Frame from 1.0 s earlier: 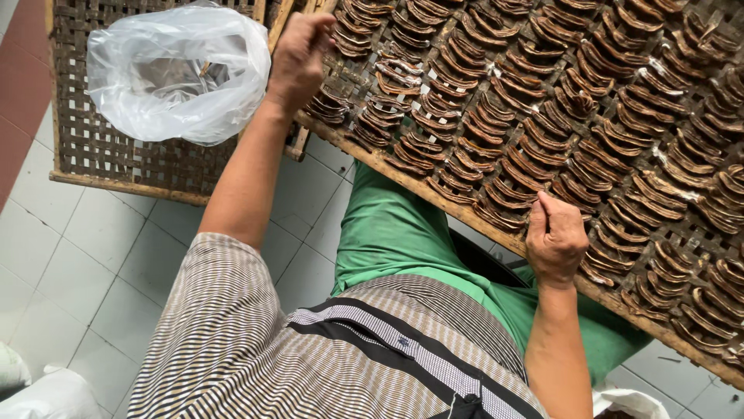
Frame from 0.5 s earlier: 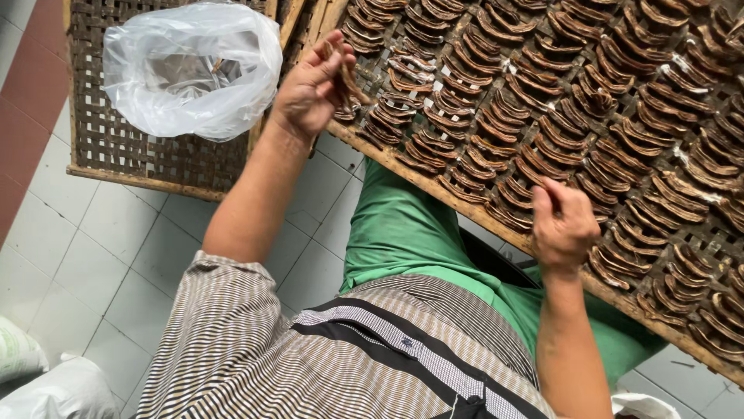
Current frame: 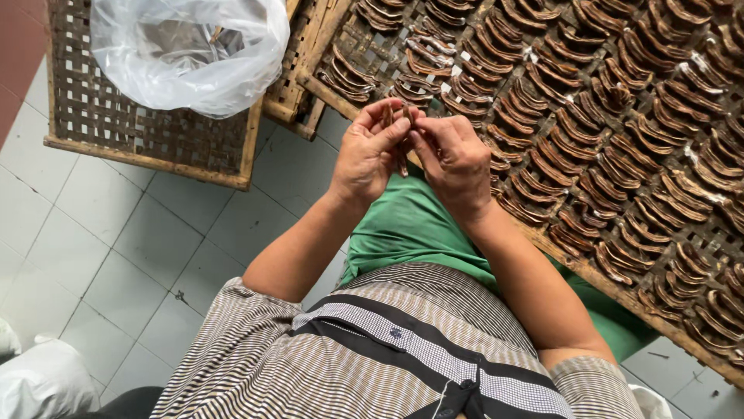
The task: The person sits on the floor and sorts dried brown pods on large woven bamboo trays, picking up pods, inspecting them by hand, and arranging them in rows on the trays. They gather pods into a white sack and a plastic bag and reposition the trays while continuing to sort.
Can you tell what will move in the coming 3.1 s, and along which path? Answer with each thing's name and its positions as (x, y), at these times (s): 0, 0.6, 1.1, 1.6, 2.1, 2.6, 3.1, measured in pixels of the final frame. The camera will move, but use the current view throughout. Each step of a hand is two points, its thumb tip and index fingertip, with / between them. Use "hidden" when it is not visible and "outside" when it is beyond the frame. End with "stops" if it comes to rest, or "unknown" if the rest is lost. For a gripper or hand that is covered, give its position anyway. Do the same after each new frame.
curved dried brown pod: (395, 134) (307, 138) hidden hidden hidden hidden hidden
small bunch of curved dried brown pods: (348, 77) (340, 72) (379, 47) (418, 51) (393, 74) (419, 71) (409, 77)
left hand: (397, 122)/(394, 103) (304, 109)/(301, 98) (340, 88)/(347, 71) (402, 95)/(407, 67) (389, 89)/(397, 55) (383, 77)/(392, 51) (385, 77)/(382, 71)
right hand: (411, 133)/(416, 120) (360, 94)/(365, 84) (399, 26)/(403, 19) (435, 55)/(441, 42) (398, 85)/(399, 71) (434, 52)/(433, 50) (428, 82)/(423, 71)

